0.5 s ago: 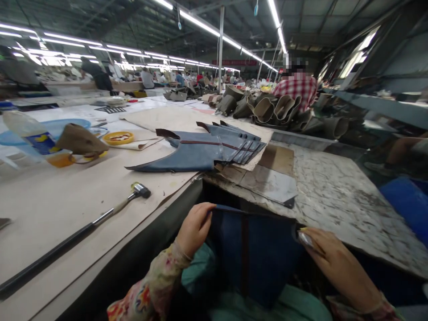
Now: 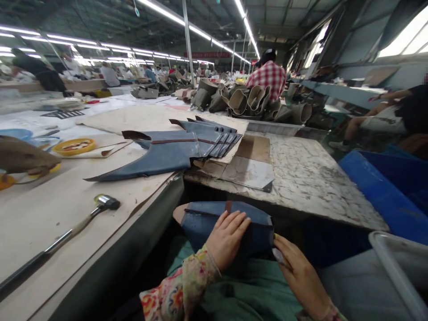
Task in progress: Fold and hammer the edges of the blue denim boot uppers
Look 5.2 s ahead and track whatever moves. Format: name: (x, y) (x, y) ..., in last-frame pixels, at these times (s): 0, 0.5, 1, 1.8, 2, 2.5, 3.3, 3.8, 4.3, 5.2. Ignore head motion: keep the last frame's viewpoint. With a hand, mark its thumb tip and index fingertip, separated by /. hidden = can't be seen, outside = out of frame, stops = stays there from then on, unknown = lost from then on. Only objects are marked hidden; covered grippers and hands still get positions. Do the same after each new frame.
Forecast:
blue denim boot upper: (227, 225) (229, 224) (225, 226) (223, 221) (223, 220) (225, 222) (225, 233) (225, 232) (227, 229) (230, 233)
small metal folding tool: (280, 257) (280, 234) (293, 237) (258, 223) (251, 221) (238, 221) (235, 225) (231, 224) (230, 219) (265, 219)
left hand: (241, 236)/(252, 221) (243, 235)/(248, 225) (273, 241)/(273, 227) (249, 233)/(253, 222) (241, 231)/(246, 222) (232, 232)/(236, 220) (218, 240)/(224, 225) (223, 231)/(227, 223) (224, 231)/(228, 223) (225, 230)/(229, 218)
right hand: (278, 257)/(270, 241) (273, 231)/(270, 221) (292, 243)/(289, 223) (263, 233)/(255, 224) (253, 230)/(247, 222) (240, 231)/(236, 222) (237, 230)/(233, 225) (234, 228)/(230, 226) (233, 223)/(228, 217) (269, 231)/(263, 221)

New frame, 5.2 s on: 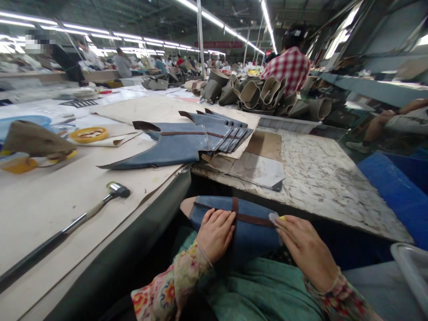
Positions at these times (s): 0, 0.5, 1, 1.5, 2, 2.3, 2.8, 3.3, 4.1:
blue denim boot upper: (237, 230) (226, 232) (228, 228) (228, 230) (232, 229) (239, 228) (234, 229) stops
black-handled mallet: (67, 229) (67, 229) (67, 229) (67, 229) (67, 229) (67, 229) (67, 229) (72, 232) (209, 245)
small metal folding tool: (275, 219) (226, 215) (206, 208) (210, 210) (250, 231) (255, 223) (277, 232) stops
left hand: (232, 227)/(237, 215) (219, 225)/(224, 212) (199, 218)/(203, 207) (195, 217)/(196, 206) (207, 222)/(211, 210) (240, 231)/(244, 219) (195, 214)/(198, 201) (75, 244)/(66, 246) (207, 251)/(203, 261)
right hand: (279, 232)/(273, 220) (231, 219)/(225, 217) (209, 214)/(204, 213) (215, 217)/(208, 214) (256, 244)/(248, 231) (260, 235)/(254, 225) (282, 242)/(275, 232) (281, 248)/(275, 232) (280, 249)/(274, 234)

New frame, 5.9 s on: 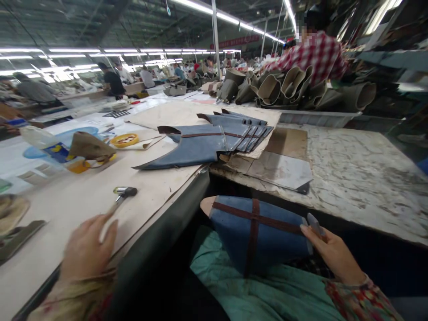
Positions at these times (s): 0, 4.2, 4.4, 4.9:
blue denim boot upper: (193, 146) (254, 227) (251, 233) (262, 236)
small metal folding tool: (314, 226) (312, 194) (319, 207) (328, 249)
left hand: (136, 224)/(137, 212) (207, 218)/(209, 202) (200, 208)/(200, 196) (253, 222)/(263, 210)
right hand: (301, 228)/(299, 228) (300, 195)/(298, 189) (306, 208)/(300, 202) (317, 244)/(311, 229)

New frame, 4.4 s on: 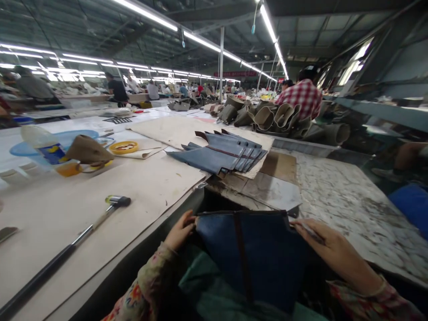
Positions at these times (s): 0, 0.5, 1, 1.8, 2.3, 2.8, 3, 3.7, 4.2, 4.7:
blue denim boot upper: (246, 254) (256, 258) (247, 244) (246, 245) (247, 241) (249, 245) (248, 247) (248, 251) (248, 248) (248, 242)
small metal folding tool: (309, 231) (319, 276) (318, 300) (312, 262) (294, 253) (257, 241) (255, 241) (256, 243) (255, 242) (252, 239)
left hand: (195, 224)/(195, 212) (249, 243)/(259, 230) (273, 264)/(282, 250) (302, 273)/(302, 259) (279, 261)/(284, 251) (246, 249)/(254, 239) (242, 255)/(249, 241) (242, 253)/(247, 241) (242, 242)/(247, 240) (244, 246)/(250, 240)
right hand: (299, 231)/(292, 224) (308, 270)/(303, 253) (310, 298)/(302, 279) (319, 277)/(314, 255) (299, 265)/(289, 250) (261, 250)/(253, 241) (260, 251)/(253, 239) (259, 247)/(252, 241) (259, 248)/(250, 241) (256, 246)/(250, 237)

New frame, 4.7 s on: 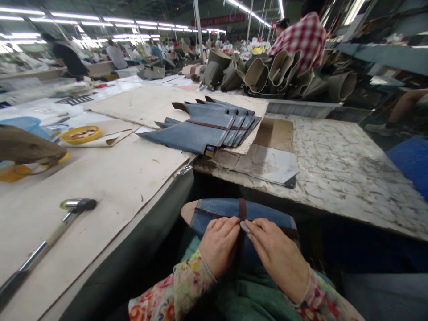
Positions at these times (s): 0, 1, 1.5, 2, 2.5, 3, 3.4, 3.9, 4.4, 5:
blue denim boot upper: (241, 230) (239, 245) (239, 243) (238, 240) (242, 242) (247, 246) (246, 246) (246, 246) (247, 247) (250, 246)
black-handled mallet: (27, 264) (27, 264) (27, 264) (27, 264) (27, 264) (36, 263) (191, 260) (201, 266) (208, 249) (234, 248)
small metal folding tool: (245, 226) (240, 224) (215, 218) (202, 214) (246, 228) (268, 240) (272, 245) (272, 245) (275, 246) (284, 251)
left hand: (236, 236)/(243, 228) (225, 237)/(231, 224) (205, 230)/(212, 216) (195, 225)/(199, 211) (135, 233)/(136, 216) (62, 266)/(59, 270) (193, 274)/(196, 272) (204, 275)/(206, 273) (210, 265)/(213, 262) (234, 260)/(230, 265)
right hand: (251, 235)/(243, 224) (245, 232)/(235, 227) (219, 225)/(212, 221) (206, 218)/(201, 218) (254, 241)/(245, 229) (275, 256)/(264, 239) (280, 262)/(270, 244) (281, 261)/(271, 244) (285, 263)/(273, 246) (291, 267)/(279, 249)

